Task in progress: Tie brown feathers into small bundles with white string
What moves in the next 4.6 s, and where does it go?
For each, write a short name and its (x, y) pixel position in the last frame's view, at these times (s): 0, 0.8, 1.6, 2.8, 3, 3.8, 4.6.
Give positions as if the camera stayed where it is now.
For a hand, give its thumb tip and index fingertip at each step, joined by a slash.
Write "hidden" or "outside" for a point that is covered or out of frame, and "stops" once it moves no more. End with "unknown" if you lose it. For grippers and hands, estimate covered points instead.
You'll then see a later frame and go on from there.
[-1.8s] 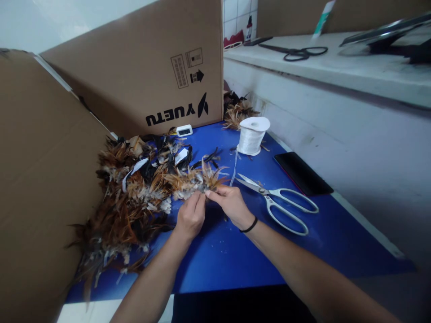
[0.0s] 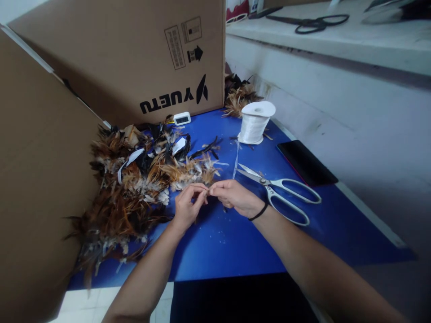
white string: (236, 162) (237, 166) (236, 166) (225, 162) (225, 162) (219, 164) (217, 169)
left hand: (205, 194)/(205, 194) (212, 196)/(203, 194) (216, 199)/(210, 197) (210, 198)/(205, 197) (212, 199)/(206, 198) (210, 197)/(204, 196) (208, 199)/(201, 197)
right hand: (210, 191)/(211, 195) (217, 191)/(215, 197) (219, 192)/(214, 197) (216, 195)/(210, 197) (214, 196)/(213, 200) (211, 194)/(214, 200) (208, 200)/(210, 204)

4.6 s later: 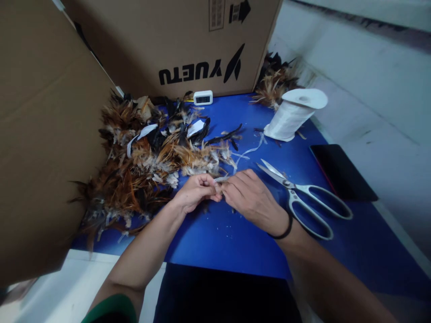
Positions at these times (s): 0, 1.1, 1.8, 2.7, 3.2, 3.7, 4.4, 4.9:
left hand: (224, 190)/(215, 187) (224, 185)/(214, 180) (224, 185)/(214, 180) (224, 183)/(211, 178) (225, 185)/(212, 178) (223, 188)/(213, 179) (223, 184)/(219, 176) (222, 183)/(218, 173)
right hand: (225, 192)/(224, 196) (226, 187)/(223, 188) (227, 186)/(227, 192) (227, 185)/(225, 190) (225, 185)/(229, 192) (229, 190)/(228, 194) (228, 184)/(228, 187) (222, 184)/(222, 183)

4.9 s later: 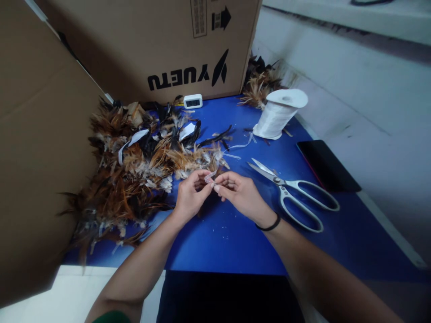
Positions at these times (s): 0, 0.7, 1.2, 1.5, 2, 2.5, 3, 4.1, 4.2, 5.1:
white string: (226, 153) (224, 157) (225, 157) (225, 157) (225, 157) (225, 157) (227, 156) (237, 157) (237, 157) (231, 157)
left hand: (214, 184)/(211, 175) (215, 185)/(210, 172) (216, 186)/(211, 174) (216, 186)/(211, 174) (215, 184)/(213, 176) (214, 181)/(213, 179) (214, 180)/(213, 180) (223, 187)/(216, 188) stops
right hand: (214, 186)/(215, 185) (214, 185)/(214, 182) (216, 186)/(215, 181) (216, 186)/(216, 182) (213, 185)/(215, 184) (216, 184)/(217, 183) (218, 182)/(219, 183) (222, 183)/(221, 185) (220, 185)/(219, 188) (224, 187)/(218, 190)

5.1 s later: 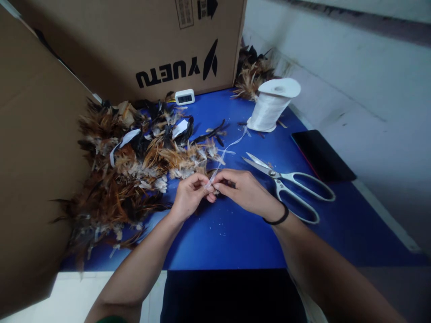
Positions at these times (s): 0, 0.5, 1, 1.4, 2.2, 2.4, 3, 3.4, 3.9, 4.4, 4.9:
white string: (224, 153) (223, 154) (223, 154) (223, 152) (227, 151) (228, 150) (229, 150) (228, 150) (230, 149) (232, 148) (237, 148)
left hand: (216, 186)/(210, 186) (216, 187)/(210, 187) (214, 187)/(206, 186) (210, 185)/(201, 182) (209, 182)/(200, 181) (210, 183)/(200, 180) (210, 182)/(199, 179) (210, 182)/(199, 179) (209, 182)/(198, 180) (207, 182)/(191, 178) (206, 180)/(191, 174)
right hand: (218, 184)/(212, 188) (215, 185)/(216, 189) (214, 185)/(213, 191) (211, 187)/(210, 183) (210, 181)/(209, 181) (210, 180)/(210, 182) (213, 180)/(211, 183) (215, 180)/(214, 182) (215, 177)/(216, 179) (219, 179)/(218, 180) (211, 185)/(205, 180)

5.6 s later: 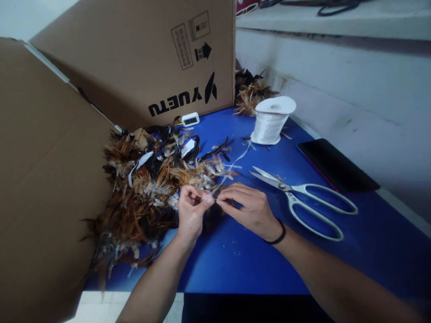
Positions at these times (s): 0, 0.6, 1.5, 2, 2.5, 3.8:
small brown feather bundle: (211, 206) (213, 207) (215, 202) (201, 208) (165, 224) (180, 218)
white-handled scissors: (293, 192) (293, 192) (293, 192) (293, 192) (293, 192) (223, 267)
white string: (230, 167) (226, 167) (228, 161) (232, 163) (211, 165) (223, 173)
left hand: (214, 199)/(196, 196) (214, 195)/(221, 204) (218, 197)/(219, 202) (200, 195)/(201, 195) (164, 204)/(168, 208) (181, 213)/(183, 217)
right hand: (221, 200)/(216, 204) (223, 200)/(220, 201) (219, 194)/(221, 195) (232, 184)/(229, 184) (296, 205)/(291, 196) (229, 276)/(224, 264)

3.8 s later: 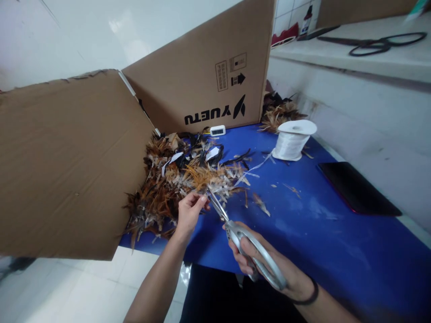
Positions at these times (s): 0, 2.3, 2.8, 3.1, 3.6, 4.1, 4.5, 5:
small brown feather bundle: (203, 203) (154, 230) (158, 228) (160, 231) hidden hidden hidden hidden
white-handled scissors: (236, 233) hidden hidden hidden (329, 218) stops
left hand: (205, 197)/(206, 201) (138, 226)/(138, 227) (147, 226)/(144, 221) (148, 229)/(143, 226) (188, 238)/(188, 230) stops

